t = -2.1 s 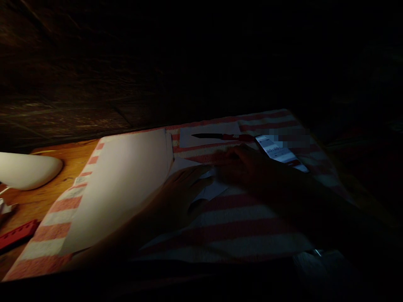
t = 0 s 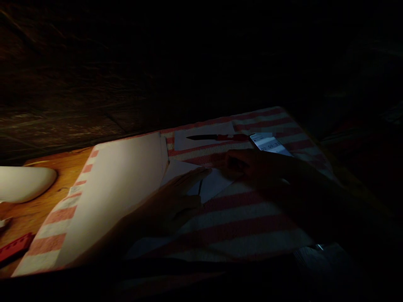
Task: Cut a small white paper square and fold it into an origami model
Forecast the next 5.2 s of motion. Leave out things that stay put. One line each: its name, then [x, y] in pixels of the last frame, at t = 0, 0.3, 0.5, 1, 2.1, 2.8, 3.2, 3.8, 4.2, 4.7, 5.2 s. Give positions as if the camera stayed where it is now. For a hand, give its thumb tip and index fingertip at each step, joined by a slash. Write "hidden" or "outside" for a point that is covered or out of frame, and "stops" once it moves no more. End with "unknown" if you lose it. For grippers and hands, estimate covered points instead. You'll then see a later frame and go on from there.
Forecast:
folded white paper square: [203, 181] [202, 183] [200, 182] [201, 178] [205, 183] [200, 179] [199, 177] [209, 185] [215, 187] [225, 201] [226, 209]
left hand: [192, 209]/[198, 209] [194, 204]/[198, 176] [196, 204]/[201, 176] [187, 195]/[201, 196] [190, 207]/[214, 196] [193, 207]/[203, 201] [187, 203]/[199, 201] [184, 182]/[177, 178] [189, 192]/[199, 189] [199, 217]/[216, 194] [197, 210]/[211, 191]
right hand: [241, 174]/[230, 170] [229, 172]/[218, 168] [224, 185]/[211, 166] [225, 202]/[223, 204] [242, 187]/[221, 191] [211, 184]/[211, 178] [218, 184]/[214, 182] [221, 165]/[222, 163] [222, 158]/[223, 149] [224, 167]/[226, 164] [216, 186]/[212, 178]

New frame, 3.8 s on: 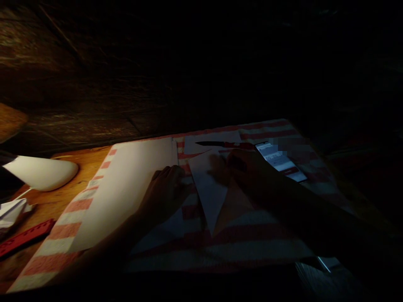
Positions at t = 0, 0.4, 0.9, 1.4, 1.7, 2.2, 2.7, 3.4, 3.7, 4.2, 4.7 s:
folded white paper square: [214, 189] [220, 191] [229, 206] [229, 213] stops
left hand: [191, 184]/[186, 180] [195, 194]/[205, 192] [203, 219]/[221, 198] [202, 212]/[216, 195] [196, 198]/[205, 194] [196, 199]/[208, 191] [197, 199]/[208, 193] [195, 203]/[208, 196] [196, 201]/[207, 197] stops
right hand: [227, 170]/[228, 169] [228, 164]/[229, 155] [230, 173]/[231, 170] [222, 190]/[218, 182] [221, 193]/[217, 186] [219, 198]/[211, 183] [220, 193]/[212, 184] stops

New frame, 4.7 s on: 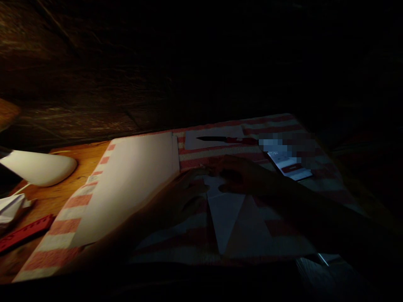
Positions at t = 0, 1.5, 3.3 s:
left hand: [200, 198]/[210, 191] [200, 197]/[211, 186] [208, 194]/[211, 176]

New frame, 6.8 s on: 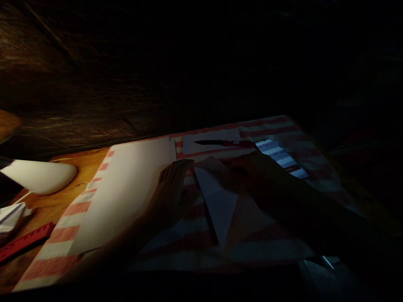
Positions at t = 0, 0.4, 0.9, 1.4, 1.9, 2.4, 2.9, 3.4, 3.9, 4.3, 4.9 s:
folded white paper square: [227, 200] [213, 195] [207, 196] [213, 192] [217, 197] [219, 203] [217, 204] [219, 206] [219, 207] [218, 209] [219, 212]
left hand: [198, 190]/[195, 165] [188, 175]/[189, 162] [195, 183]/[195, 168] [205, 176]/[202, 165] [204, 177]/[200, 171] [205, 182]/[208, 176] [204, 186]/[204, 182] [203, 188]/[206, 185] [204, 191]/[210, 193] [207, 193]/[214, 194] [205, 194]/[214, 192]
right hand: [228, 177]/[228, 177] [224, 172]/[230, 179] [217, 164]/[226, 174] [223, 156]/[225, 155] [225, 160]/[224, 150] [226, 160]/[224, 158] [226, 160]/[218, 157] [229, 160]/[220, 159] [233, 161]/[224, 163] [231, 167]/[226, 168] [232, 173]/[224, 161]

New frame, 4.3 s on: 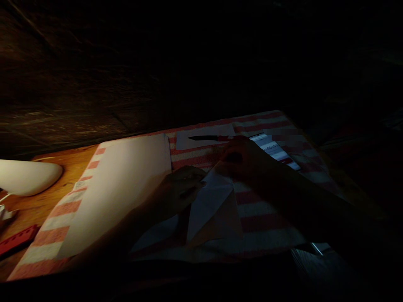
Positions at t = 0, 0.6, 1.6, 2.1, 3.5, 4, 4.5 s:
folded white paper square: [213, 204] [214, 207] [214, 192] stops
left hand: [202, 188]/[209, 189] [200, 190]/[209, 187] [200, 186]/[206, 174] [199, 188]/[212, 170] [199, 188]/[216, 178] [200, 187]/[209, 173] [200, 189]/[208, 180]
right hand: [225, 163]/[221, 163] [227, 168]/[218, 156] [221, 170]/[211, 152] [223, 169]/[209, 151] [222, 170]/[207, 155] stops

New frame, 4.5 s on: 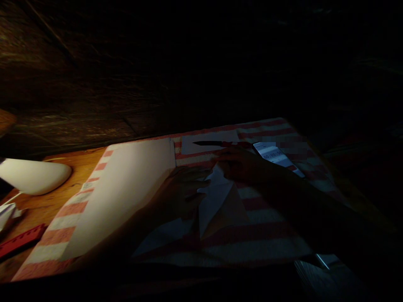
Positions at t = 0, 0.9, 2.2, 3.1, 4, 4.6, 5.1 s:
folded white paper square: [219, 199] [219, 200] [219, 199] [219, 199] [219, 197] [216, 205] [211, 232]
left hand: [204, 193]/[212, 185] [201, 194]/[212, 185] [202, 194]/[211, 186] [203, 195]/[212, 185] [200, 193]/[197, 198] [206, 184]/[207, 180] [209, 195]/[201, 205]
right hand: [225, 176]/[211, 161] [227, 175]/[213, 169] [226, 178]/[216, 156] [226, 178]/[218, 157] [224, 174]/[219, 153] [219, 170]/[219, 164] [218, 181]/[215, 184]

